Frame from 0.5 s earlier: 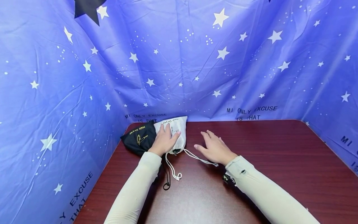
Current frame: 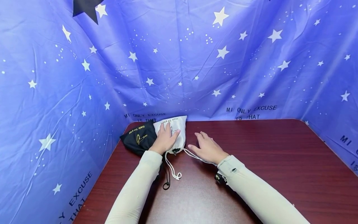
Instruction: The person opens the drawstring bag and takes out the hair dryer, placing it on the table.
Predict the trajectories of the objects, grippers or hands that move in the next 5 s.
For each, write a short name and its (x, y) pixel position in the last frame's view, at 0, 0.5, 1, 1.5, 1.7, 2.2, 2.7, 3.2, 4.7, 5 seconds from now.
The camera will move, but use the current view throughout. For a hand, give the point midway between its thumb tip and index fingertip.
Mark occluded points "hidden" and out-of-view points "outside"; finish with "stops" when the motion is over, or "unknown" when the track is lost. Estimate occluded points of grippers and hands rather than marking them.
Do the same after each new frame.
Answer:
white drawstring hair dryer bag: (172, 131) (172, 131) (173, 131) (172, 131) (172, 131) (173, 131) (173, 132) (175, 133) (181, 138) (183, 139)
left hand: (178, 127) (176, 127) (174, 126) (175, 126) (176, 128) (177, 132) (178, 133) (180, 134) (187, 140) (189, 142)
right hand: (197, 140) (191, 139) (186, 137) (183, 135) (182, 136) (182, 140) (183, 141) (185, 141) (192, 146) (194, 148)

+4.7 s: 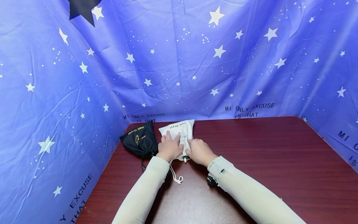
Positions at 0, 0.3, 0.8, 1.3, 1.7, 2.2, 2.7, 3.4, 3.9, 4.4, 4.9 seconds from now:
white drawstring hair dryer bag: (180, 138) (182, 139) (184, 139) (186, 140) (189, 142) (191, 143) (193, 145) (193, 145) (194, 146) (197, 148) (200, 151)
left hand: (186, 140) (188, 141) (190, 143) (192, 145) (195, 147) (197, 147) (199, 149) (200, 150) (201, 151) (203, 152) (206, 155)
right hand: (191, 145) (193, 147) (196, 148) (198, 150) (201, 152) (204, 154) (205, 156) (206, 157) (208, 158) (210, 160) (213, 163)

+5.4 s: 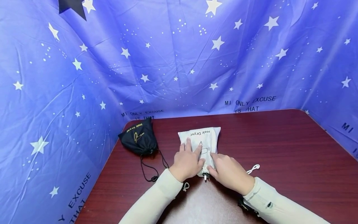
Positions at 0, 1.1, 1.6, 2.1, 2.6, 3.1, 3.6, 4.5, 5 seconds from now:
left hand: (207, 152) (200, 172) (203, 170) (202, 170) (204, 170) (204, 167) (205, 164) (204, 160) (204, 160)
right hand: (214, 161) (221, 173) (219, 173) (220, 174) (220, 173) (221, 170) (224, 164) (224, 161) (225, 160)

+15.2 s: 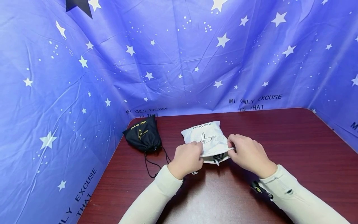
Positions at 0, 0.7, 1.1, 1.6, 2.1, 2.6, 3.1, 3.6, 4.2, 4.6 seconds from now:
left hand: (203, 157) (202, 157) (202, 157) (203, 157) (203, 158) (205, 159) (206, 163) (205, 166) (203, 168) (210, 163)
right hand: (238, 150) (240, 149) (240, 149) (241, 147) (243, 146) (244, 145) (243, 149) (245, 150) (247, 151) (241, 153)

